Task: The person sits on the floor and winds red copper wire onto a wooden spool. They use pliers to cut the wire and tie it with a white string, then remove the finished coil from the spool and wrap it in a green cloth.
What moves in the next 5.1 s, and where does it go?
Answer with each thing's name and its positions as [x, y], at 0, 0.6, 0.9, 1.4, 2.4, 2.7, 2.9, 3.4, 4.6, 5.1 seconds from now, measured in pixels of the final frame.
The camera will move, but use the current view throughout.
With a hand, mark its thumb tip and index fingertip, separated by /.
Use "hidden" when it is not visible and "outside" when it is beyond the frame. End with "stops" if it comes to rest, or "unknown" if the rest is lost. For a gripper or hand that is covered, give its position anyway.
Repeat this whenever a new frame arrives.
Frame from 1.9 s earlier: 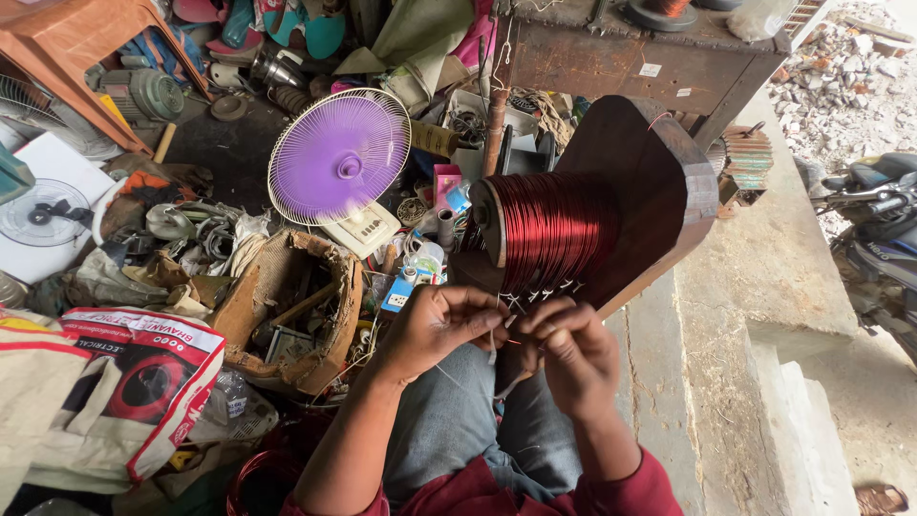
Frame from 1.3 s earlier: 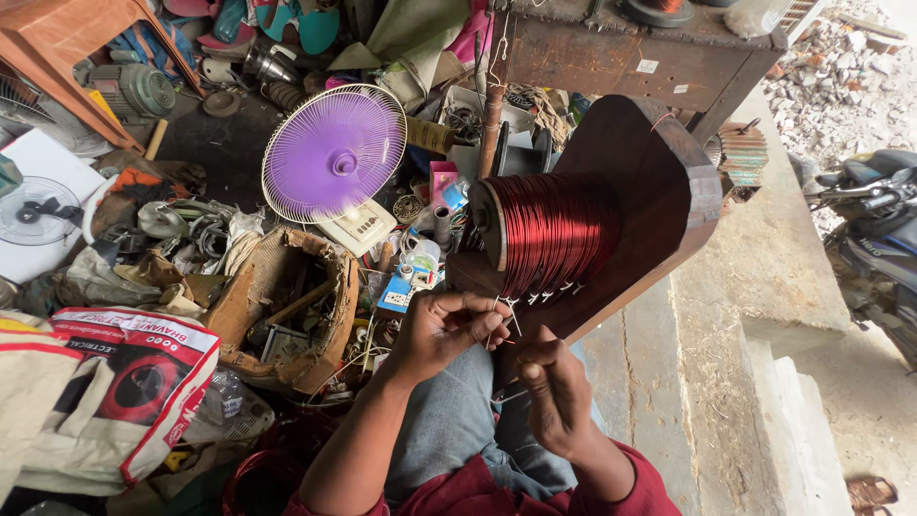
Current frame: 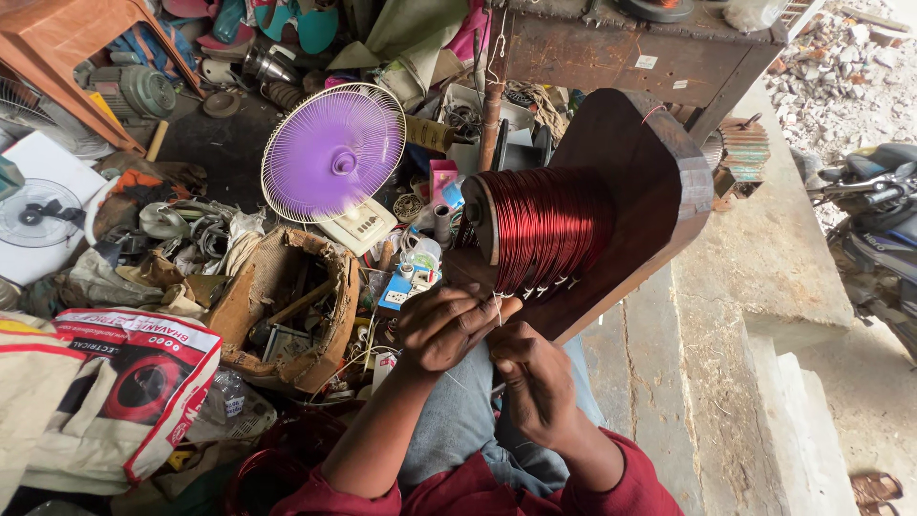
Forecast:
white string: [499, 315] [497, 314] [501, 307] [505, 302] [491, 297] [480, 296] [496, 296] [429, 337] [448, 347] [449, 344]
left hand: [509, 307]/[493, 304] [489, 311]/[472, 303] [476, 272]/[465, 276] [483, 315]/[476, 312] [490, 323]/[473, 309] [473, 308]/[463, 292] [480, 318]/[484, 290] [478, 303]/[465, 287] [477, 314]/[489, 324] [478, 311]/[490, 324]
right hand: [500, 355]/[499, 358] [527, 342]/[520, 342] [526, 348]/[519, 349] [541, 320]/[534, 323] [536, 330]/[530, 335] [528, 332]/[525, 330] [475, 364]/[458, 343] [477, 332]/[509, 311] [520, 320]/[518, 313] [524, 313]/[524, 309]

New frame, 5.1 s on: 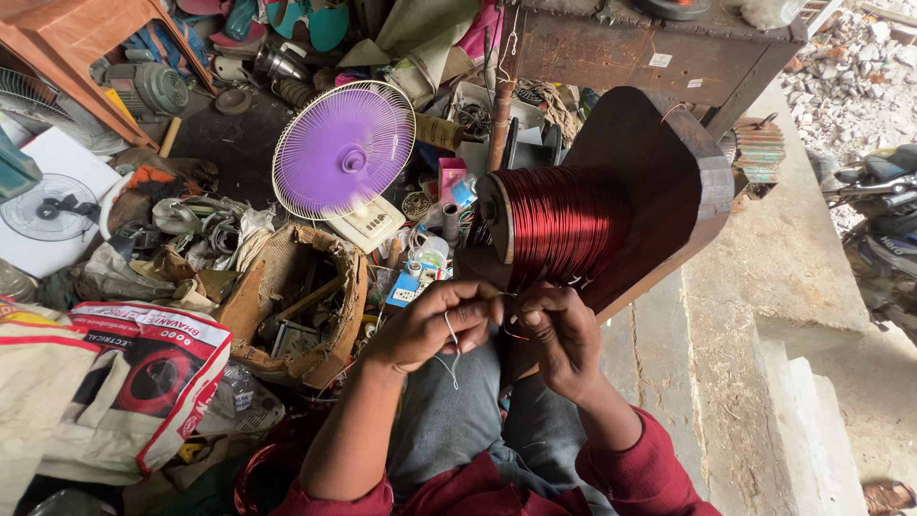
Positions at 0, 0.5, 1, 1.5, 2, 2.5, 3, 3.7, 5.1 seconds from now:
white string: [454, 344] [471, 341] [473, 353] [475, 354] [468, 357] [460, 359] [462, 359] [455, 354] [454, 354]
left hand: [483, 311]/[495, 324] [487, 304]/[496, 310] [489, 324]/[503, 300] [496, 313]/[504, 307] [489, 304]/[492, 316] [480, 299]/[487, 318] [484, 304]/[493, 319] [483, 293]/[480, 320] [484, 299]/[481, 315]
right hand: [530, 314]/[530, 310] [551, 312]/[549, 309] [519, 351]/[503, 334] [520, 309]/[512, 293] [514, 318]/[500, 289] [503, 305]/[501, 286] [506, 307]/[502, 287] [497, 306]/[511, 290] [503, 297]/[504, 287]

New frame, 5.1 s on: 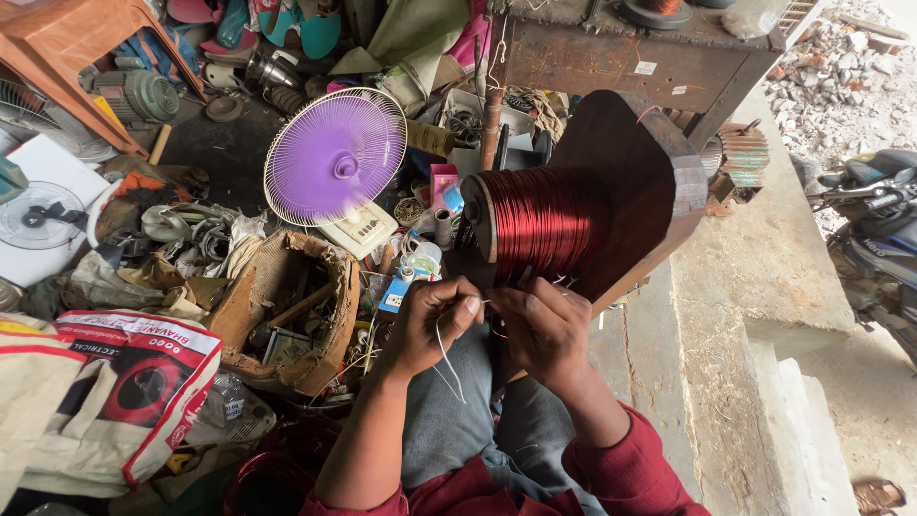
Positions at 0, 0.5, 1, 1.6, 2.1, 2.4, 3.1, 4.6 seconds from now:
white string: [447, 358] [455, 359] [468, 360] [454, 350] [455, 346] [456, 345] [451, 396] [483, 355]
left hand: [477, 303]/[474, 319] [490, 310]/[489, 322] [486, 316]/[487, 318] [466, 291]/[475, 294] [480, 310]/[472, 312] [482, 301]/[472, 303] [495, 310]/[480, 288] [629, 480]/[640, 423]
right hand: [495, 300]/[496, 291] [509, 318]/[508, 311] [518, 327]/[516, 324] [506, 334]/[505, 335] [542, 331]/[518, 322] [542, 329]/[528, 324] [493, 375]/[489, 375] [703, 417]/[703, 415]

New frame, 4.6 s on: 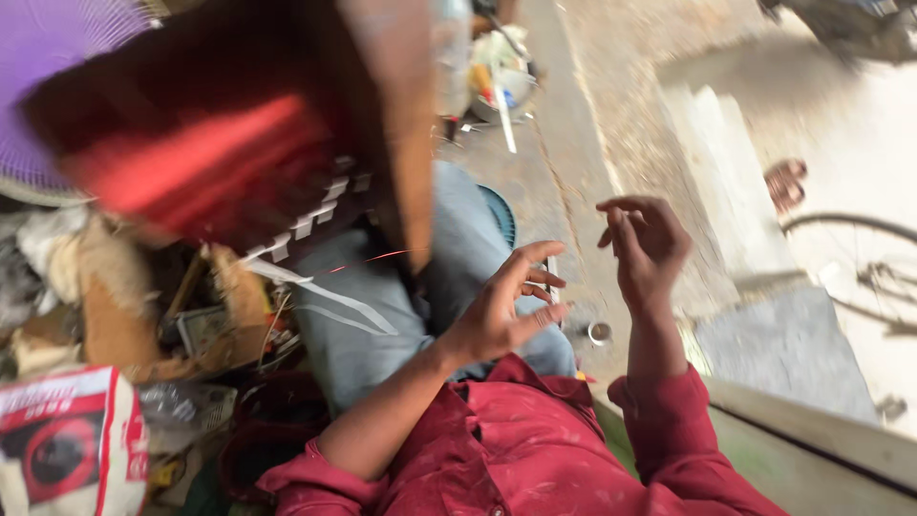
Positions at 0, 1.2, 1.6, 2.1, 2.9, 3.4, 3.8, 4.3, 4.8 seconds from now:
wooden winding spool with red copper wire: [251, 143] [251, 143] [251, 143] [251, 143] [251, 143] [251, 143] [251, 143] [251, 143] [287, 100]
white string: [330, 297] [330, 297] [330, 297] [309, 332] [306, 249] [303, 249] [330, 311] [360, 382] [360, 382]
large metal scissors: hidden hidden [645, 168] [499, 290] [374, 243] [379, 238] [376, 264] [542, 264] [569, 217]
left hand: [557, 310]/[555, 253] [564, 271]/[562, 256] [314, 226]/[256, 212] [275, 250]/[264, 238] [304, 256]/[296, 252] [302, 247]/[297, 242] [318, 284]/[314, 282] [278, 300]/[282, 284] [314, 209]/[313, 190]
right hand: [616, 212]/[616, 209] [529, 275]/[520, 272] [619, 212]/[613, 198] [556, 354]/[514, 295] [423, 312]/[408, 267] [424, 295]/[409, 261] [456, 341]/[408, 280] [576, 334]/[527, 275] [541, 230]/[563, 224]

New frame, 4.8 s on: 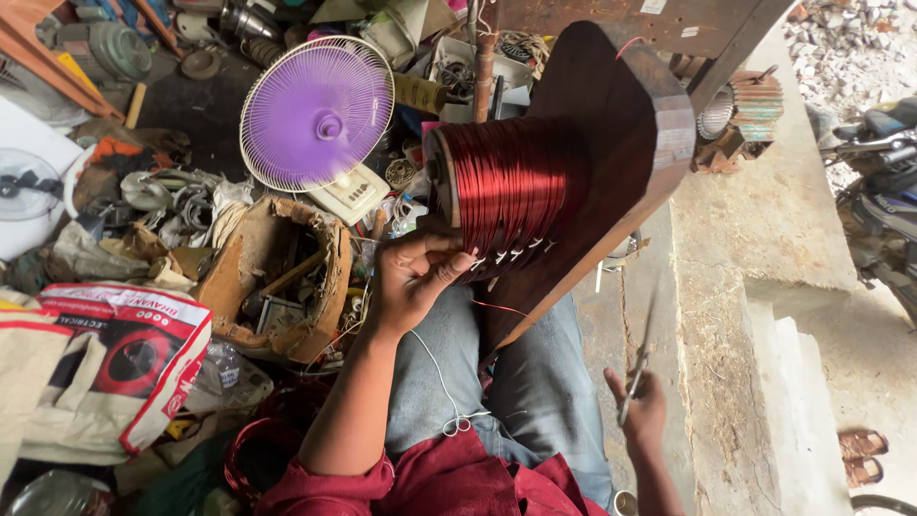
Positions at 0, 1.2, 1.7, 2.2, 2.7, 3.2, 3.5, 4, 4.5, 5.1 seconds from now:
wooden winding spool with red copper wire: [530, 183] [526, 186] [524, 181] [507, 176] [437, 154] [376, 141] [349, 162] [329, 181] [312, 185] [340, 170]
left hand: [464, 260]/[467, 247] [506, 262]/[498, 254] [512, 253]/[517, 230] [507, 259]/[509, 229] [444, 238]/[445, 196] [351, 185]/[366, 200] [370, 211]/[380, 189] [348, 229]/[344, 225] [283, 238]/[314, 241] [402, 233]/[399, 238]
right hand: [604, 372]/[625, 377] [593, 344]/[606, 341] [541, 252]/[544, 252] [524, 240]/[534, 247] [508, 210]/[522, 191] [415, 276]/[417, 255] [442, 305]/[425, 284] [493, 323]/[476, 306] [412, 258]/[434, 232] [436, 238]/[433, 228]

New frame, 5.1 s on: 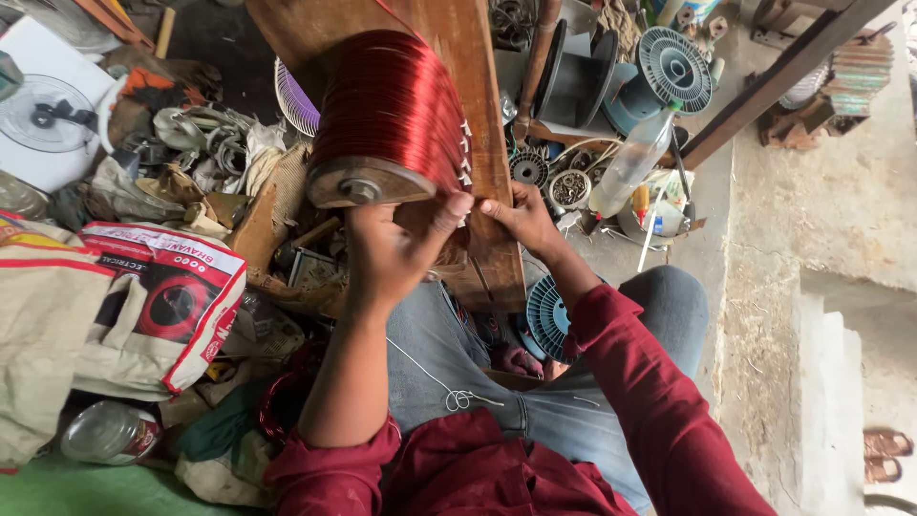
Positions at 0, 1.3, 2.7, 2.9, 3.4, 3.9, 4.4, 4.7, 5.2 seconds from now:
wooden winding spool with red copper wire: [394, 129] [391, 141] [344, 242] [357, 192] [354, 147] [376, 133] [404, 110] [393, 111] [395, 109]
red-handled pliers: hidden hidden [575, 422] [586, 414] [613, 392] [641, 369] [576, 346] [487, 275] [491, 261]
left hand: [457, 206]/[451, 210] [431, 229]/[415, 174] [320, 271]/[284, 255] [335, 237]/[297, 210] [371, 228]/[372, 183] [455, 231]/[416, 158] [478, 175]/[462, 166] [471, 180]/[460, 174] [479, 182]/[467, 174]
right hand: [480, 205]/[476, 193] [453, 220]/[457, 217] [577, 413]/[581, 422] [559, 404]/[586, 400] [554, 392]/[567, 379] [613, 388]/[615, 370] [577, 382]/[541, 339] [496, 329]/[467, 283] [492, 305]/[473, 264]

